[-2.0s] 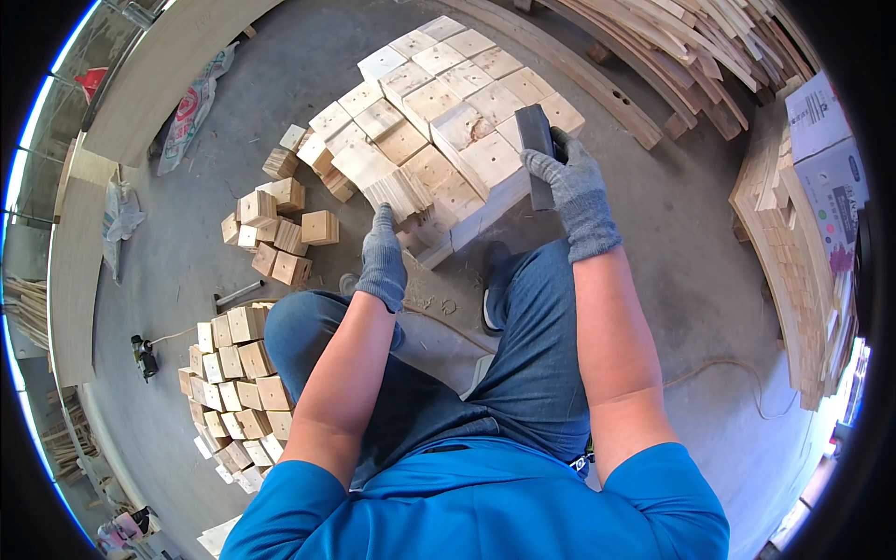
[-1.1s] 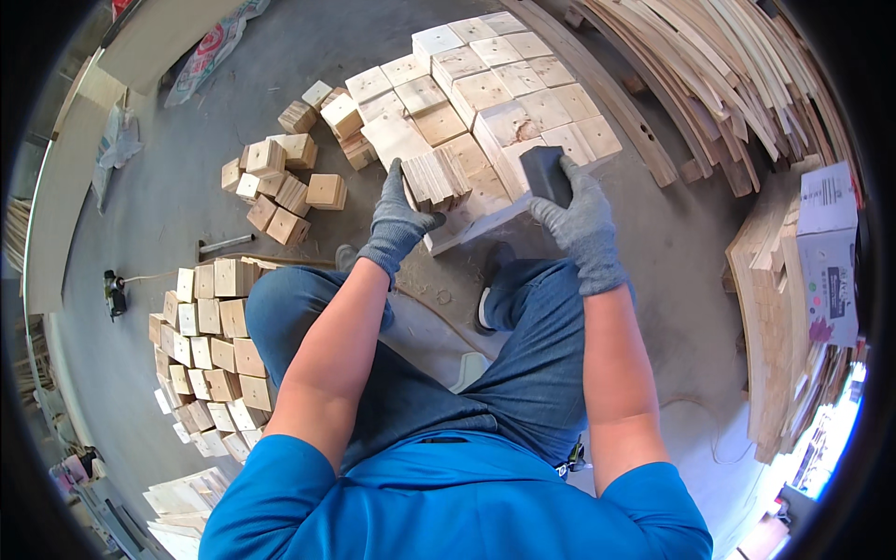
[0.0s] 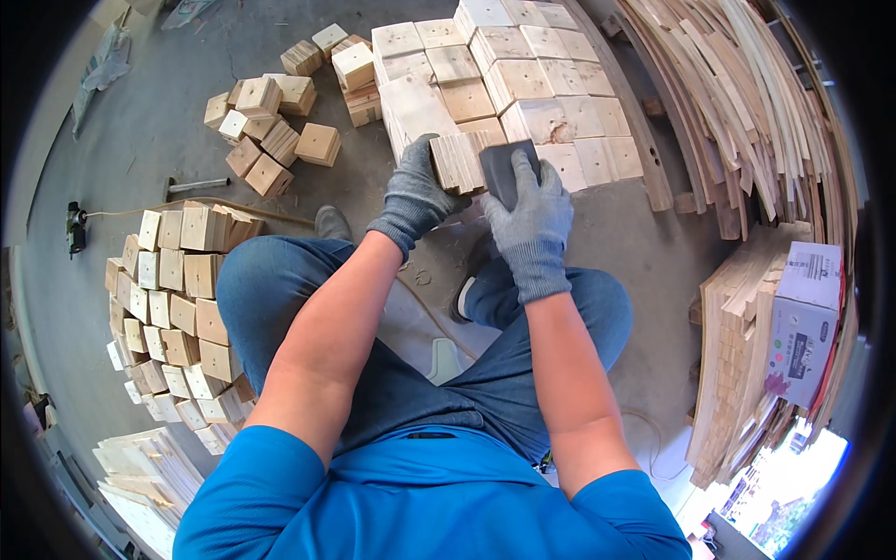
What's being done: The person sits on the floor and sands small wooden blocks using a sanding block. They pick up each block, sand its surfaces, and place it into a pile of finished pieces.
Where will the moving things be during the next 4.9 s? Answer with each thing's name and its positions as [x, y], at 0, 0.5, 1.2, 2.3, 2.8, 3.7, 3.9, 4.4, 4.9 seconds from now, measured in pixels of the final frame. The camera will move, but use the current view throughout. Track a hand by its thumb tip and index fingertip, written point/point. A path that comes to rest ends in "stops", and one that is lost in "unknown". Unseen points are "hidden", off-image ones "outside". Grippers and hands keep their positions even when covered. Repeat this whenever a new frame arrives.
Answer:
dark sanding block: [510, 174] [522, 187] [485, 158] [478, 194] [493, 191] [515, 217] [515, 176] [523, 187] [598, 209]
layered wooden block: [459, 162] [467, 163] [473, 173] [478, 176] [482, 175] [483, 177] [481, 177] stops
left hand: [474, 197]/[445, 144] [481, 200]/[451, 145] [485, 205]/[458, 152] [484, 193]/[464, 152] [486, 206]/[459, 153] [488, 211]/[465, 157] [488, 210]/[465, 156] [487, 210]/[463, 156] [481, 210]/[446, 133]
right hand: [490, 201]/[521, 154] [499, 211]/[538, 167] [471, 185]/[496, 137] [464, 221]/[485, 172] [476, 215]/[503, 167] [497, 238]/[529, 194] [498, 194]/[527, 153] [512, 196]/[540, 168] [592, 213]/[607, 189]

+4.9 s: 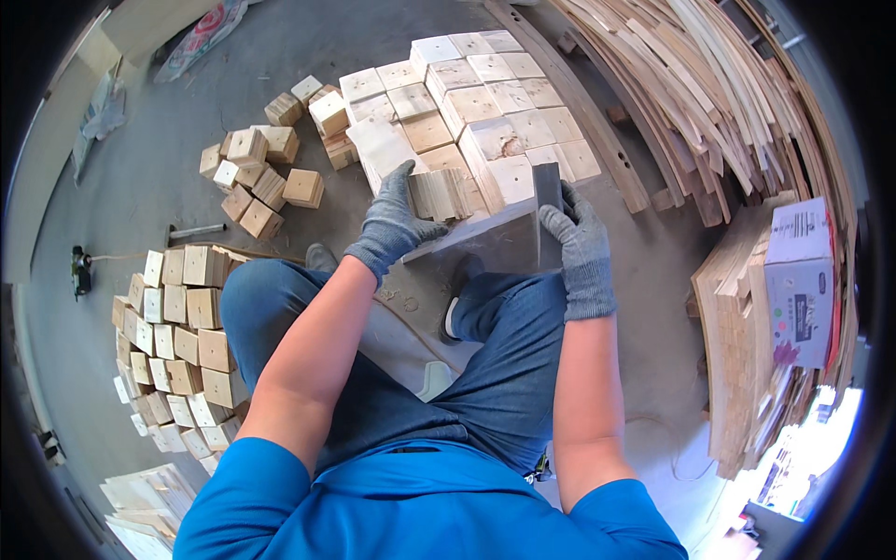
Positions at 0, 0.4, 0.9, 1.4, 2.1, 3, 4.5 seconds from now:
dark sanding block: [549, 207] [532, 204] [532, 205] [527, 206] [495, 218] [466, 216] [439, 164]
left hand: [445, 229]/[407, 164] [431, 229]/[410, 166] [422, 215]/[415, 161] [422, 246]/[427, 197] [436, 231]/[404, 171] [445, 232]/[417, 174] [449, 229]/[420, 175]
right hand: [541, 211]/[556, 188] [528, 209]/[544, 185] [528, 210]/[546, 185] [520, 214]/[543, 187] [483, 243]/[510, 201] [451, 239]/[468, 194] [426, 186]/[439, 144]

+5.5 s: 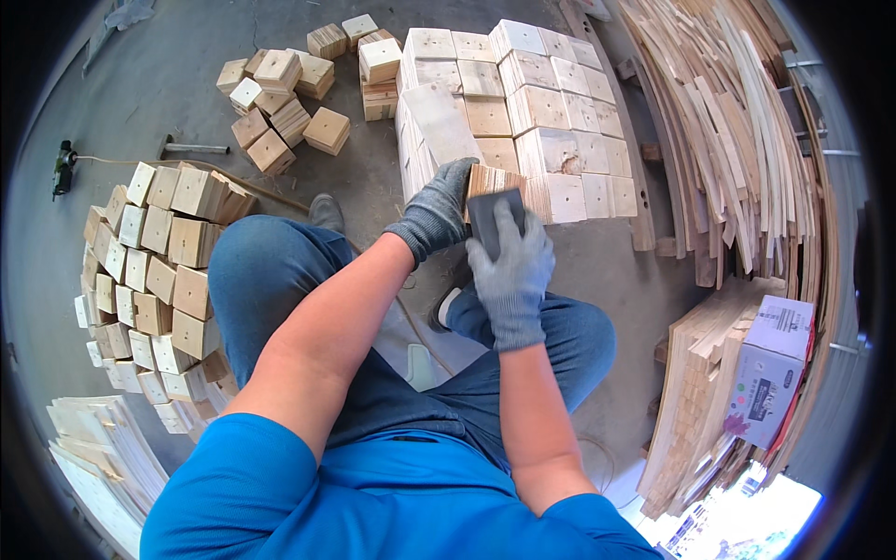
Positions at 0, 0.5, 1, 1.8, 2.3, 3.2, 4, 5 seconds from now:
dark sanding block: [497, 221] [530, 155] [516, 247] [520, 237] [528, 276] [536, 265] [532, 264] [522, 145]
layered wooden block: [494, 195] [493, 197] [495, 194] [491, 196] [489, 192] [485, 176] [482, 184] [486, 188]
left hand: [486, 222]/[474, 161] [487, 224]/[474, 162] [486, 226]/[475, 163] [480, 227]/[471, 160] [473, 230]/[460, 147] [478, 209]/[457, 141] [458, 230]/[477, 185] [476, 217]/[469, 162]
right hand: [474, 241]/[503, 201] [511, 172]/[539, 138] [494, 265]/[527, 226] [496, 254]/[531, 218] [509, 285]/[549, 257] [515, 270]/[556, 251] [515, 269]/[554, 250] [505, 163]/[532, 132]

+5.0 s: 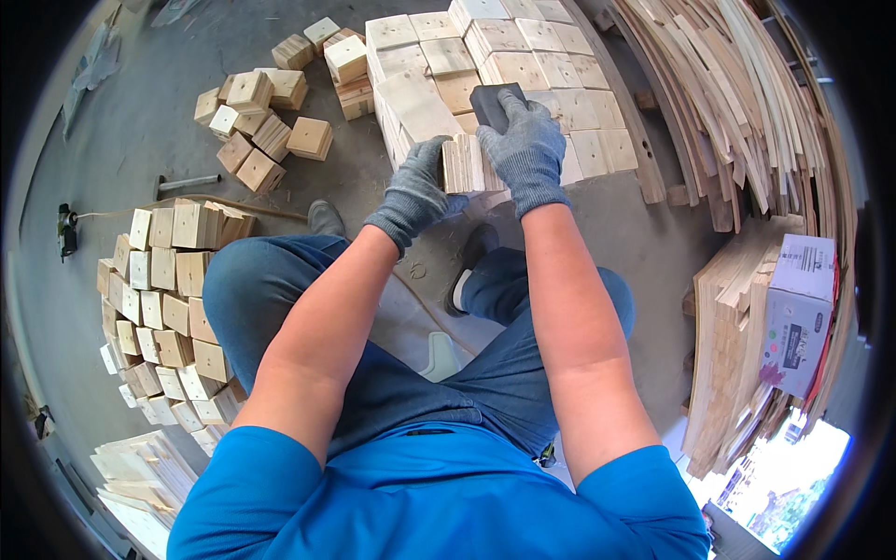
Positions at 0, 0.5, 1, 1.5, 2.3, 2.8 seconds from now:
dark sanding block: [498, 113] [490, 199] [468, 167] [500, 128] [508, 249] [502, 246]
left hand: [468, 195]/[449, 141] [469, 198]/[450, 142] [467, 198]/[448, 140] [464, 197]/[449, 144] [463, 194]/[444, 138] [459, 182]/[454, 124]
right hand: [485, 136]/[507, 98] [476, 230]/[493, 182] [459, 199]/[476, 150] [489, 152]/[507, 113] [491, 272]/[523, 229] [488, 267]/[520, 225]

